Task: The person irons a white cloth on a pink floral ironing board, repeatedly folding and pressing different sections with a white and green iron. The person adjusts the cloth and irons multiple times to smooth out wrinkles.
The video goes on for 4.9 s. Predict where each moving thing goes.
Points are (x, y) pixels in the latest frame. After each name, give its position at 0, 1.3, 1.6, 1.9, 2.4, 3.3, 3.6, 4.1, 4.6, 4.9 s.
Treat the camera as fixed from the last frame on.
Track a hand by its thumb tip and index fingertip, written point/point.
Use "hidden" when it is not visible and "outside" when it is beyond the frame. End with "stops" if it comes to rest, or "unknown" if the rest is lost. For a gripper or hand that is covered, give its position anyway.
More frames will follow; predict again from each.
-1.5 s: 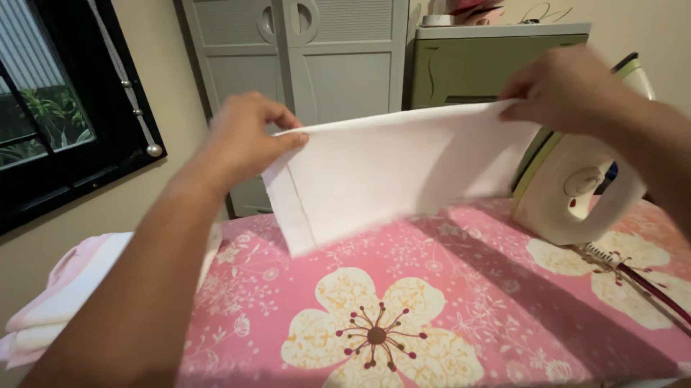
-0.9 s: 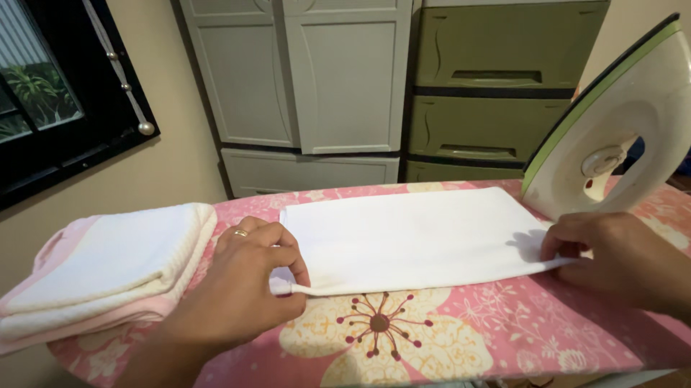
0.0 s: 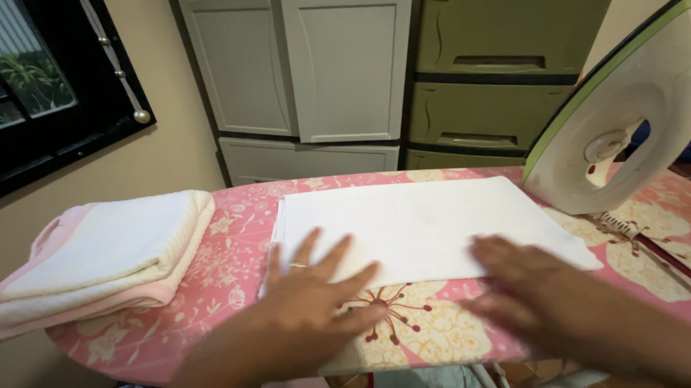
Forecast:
white and green iron: (610, 127) (507, 224) (462, 229) (402, 241) (512, 231) (371, 247) (370, 244) (382, 219) (364, 204) (368, 203)
left hand: (377, 318)/(371, 271) (280, 310)/(284, 293) (278, 310)/(278, 296) (276, 307)/(274, 295) (272, 311)/(267, 304) (250, 315)/(244, 304) (253, 317)/(244, 306) (254, 309)/(257, 280) (259, 309)/(256, 300) (261, 310)/(257, 298)
right hand: (489, 311)/(482, 250) (471, 211)/(478, 172) (421, 230)/(429, 191) (363, 246)/(367, 191) (478, 224)/(478, 183) (333, 258)/(327, 208) (331, 256)/(328, 206) (337, 222)/(350, 175) (316, 194)/(336, 148) (322, 199)/(340, 157)

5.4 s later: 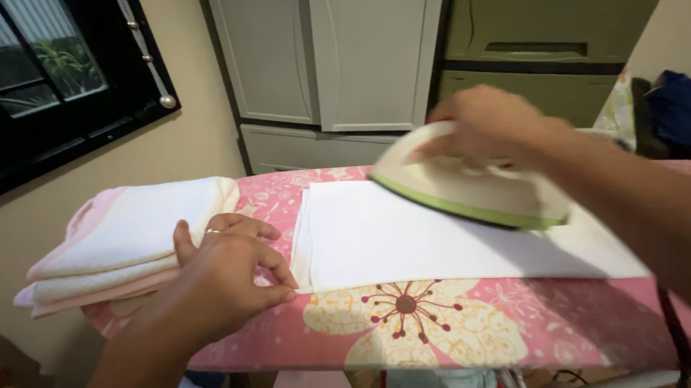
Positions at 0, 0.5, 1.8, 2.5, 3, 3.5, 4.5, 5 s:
white and green iron: (473, 181) (422, 180) (536, 185) (500, 204) (533, 216) (549, 233) (604, 239) (436, 252)
right hand: (417, 166)/(438, 129) (375, 177)/(391, 137) (489, 177)/(500, 144) (459, 200)/(458, 163) (485, 210)/(490, 173) (511, 224)/(511, 183) (553, 231)/(549, 187) (396, 263)/(392, 197)

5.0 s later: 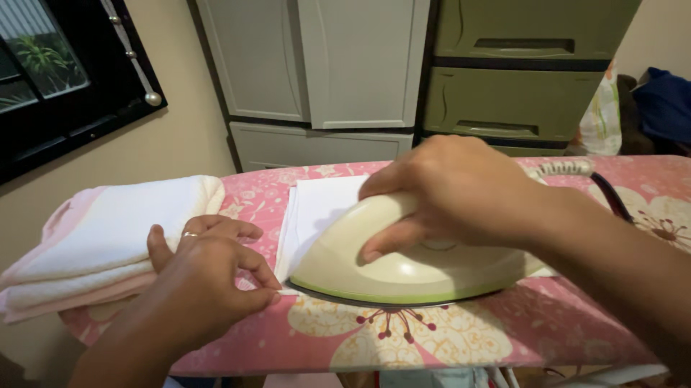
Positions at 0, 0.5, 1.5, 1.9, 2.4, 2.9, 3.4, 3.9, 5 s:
white and green iron: (416, 252) (502, 247) (524, 210) (381, 194) (573, 182) (397, 173) (522, 175) (564, 200) (658, 122)
left hand: (273, 301)/(265, 291) (270, 303)/(258, 290) (288, 310)/(289, 292) (286, 311)/(282, 296) (291, 310)/(288, 293) (291, 311)/(289, 293) (287, 309)/(287, 292) (287, 305)/(287, 291) (297, 309)/(295, 279)
right hand: (375, 264)/(373, 197) (458, 253)/(453, 193) (479, 199)/(485, 160) (325, 190)/(345, 143) (521, 163)/(535, 130) (354, 171)/(366, 134) (473, 160)/(488, 129) (521, 185)/(536, 149) outside

